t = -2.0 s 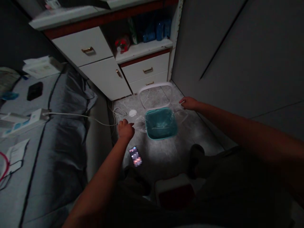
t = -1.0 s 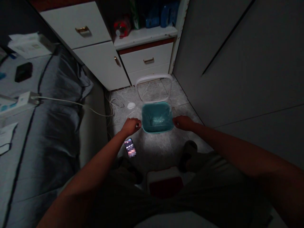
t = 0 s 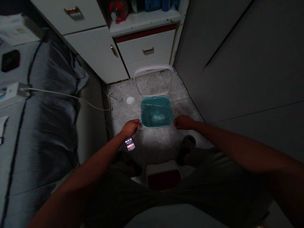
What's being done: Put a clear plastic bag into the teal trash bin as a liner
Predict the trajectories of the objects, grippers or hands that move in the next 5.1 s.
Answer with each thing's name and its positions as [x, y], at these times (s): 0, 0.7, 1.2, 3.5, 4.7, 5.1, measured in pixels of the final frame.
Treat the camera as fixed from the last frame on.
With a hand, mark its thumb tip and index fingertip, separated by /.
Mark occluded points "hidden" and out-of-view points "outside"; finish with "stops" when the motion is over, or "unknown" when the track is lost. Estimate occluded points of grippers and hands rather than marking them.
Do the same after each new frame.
left hand: [136, 129]/[139, 131] [140, 119]/[140, 119] [138, 103]/[138, 104] [149, 131]/[151, 131] stops
right hand: [178, 127]/[176, 127] [178, 114]/[177, 112] [171, 103]/[171, 102] unknown

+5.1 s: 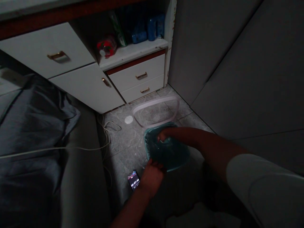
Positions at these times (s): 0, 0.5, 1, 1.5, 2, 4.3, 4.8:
left hand: [162, 174]/[165, 173] [163, 174]/[165, 173] [142, 131]/[140, 130] [146, 133]/[145, 134] [142, 131]/[141, 132] [151, 153]/[147, 154] [138, 134]/[131, 126]

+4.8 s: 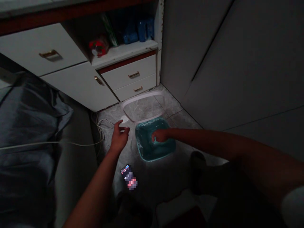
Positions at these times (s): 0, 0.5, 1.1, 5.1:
white hinged rim of the teal bin: [143, 106] [143, 106] [155, 134] [156, 138]
left hand: [129, 128]/[123, 121] [129, 119]/[116, 109] [134, 141]/[133, 139] [145, 159]/[138, 143]
right hand: [158, 140]/[155, 142] [170, 120]/[168, 109] [171, 121]/[171, 122] [153, 149]/[153, 149]

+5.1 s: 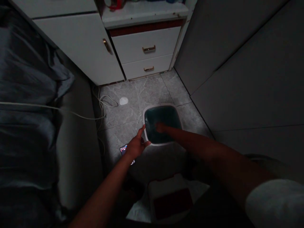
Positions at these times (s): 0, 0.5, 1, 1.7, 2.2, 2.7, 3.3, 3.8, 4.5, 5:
white hinged rim of the teal bin: [162, 124] [162, 124] [162, 124] [162, 124] [162, 124] [162, 124] [162, 124] [162, 124] [166, 125] [168, 108]
left hand: [149, 142]/[144, 126] [150, 142]/[144, 126] [150, 142]/[143, 125] [144, 158]/[140, 162] [152, 133]/[138, 98] [137, 113]/[118, 82] [149, 136]/[143, 139] [153, 171]/[154, 162] [151, 162]/[155, 145] [150, 155]/[153, 142]
right hand: [155, 134]/[155, 134] [160, 137]/[155, 124] [170, 130]/[168, 131] [190, 143]/[191, 142] [203, 115]/[209, 91] [205, 106]/[222, 74] [193, 119]/[191, 116] [176, 147]/[174, 146] [184, 147]/[175, 148] [194, 108]/[184, 110]

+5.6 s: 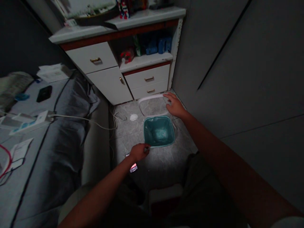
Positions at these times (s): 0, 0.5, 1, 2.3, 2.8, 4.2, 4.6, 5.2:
clear plastic bag: [159, 132] [160, 130] [160, 129] [158, 128] [157, 133] [158, 165] [158, 158] [159, 150]
left hand: [148, 151]/[151, 147] [151, 145]/[149, 145] [150, 141]/[148, 139] [135, 133]/[136, 130] [130, 134]/[132, 127] [124, 153]/[128, 150] [131, 145]/[130, 144] [135, 135]/[134, 137]

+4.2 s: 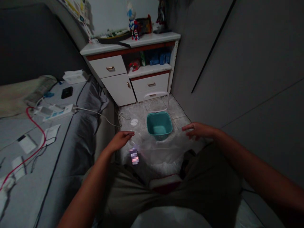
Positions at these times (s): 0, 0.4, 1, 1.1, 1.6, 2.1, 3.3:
clear plastic bag: [159, 146] [158, 147] [159, 141] [159, 139] [158, 140] [161, 143] [159, 136]
white hinged rim of the teal bin: [156, 102] [156, 102] [156, 102] [156, 102] [156, 103] [159, 122] [159, 122]
left hand: [133, 135]/[135, 135] [135, 136]/[135, 136] [140, 128]/[139, 130] [140, 127]/[138, 128] [139, 127]/[138, 128] [141, 130]/[140, 131] [89, 65]/[120, 84]
right hand: [184, 137]/[180, 130] [178, 139]/[178, 133] [179, 125]/[180, 125] [176, 114]/[177, 112] [170, 107]/[170, 101] unknown

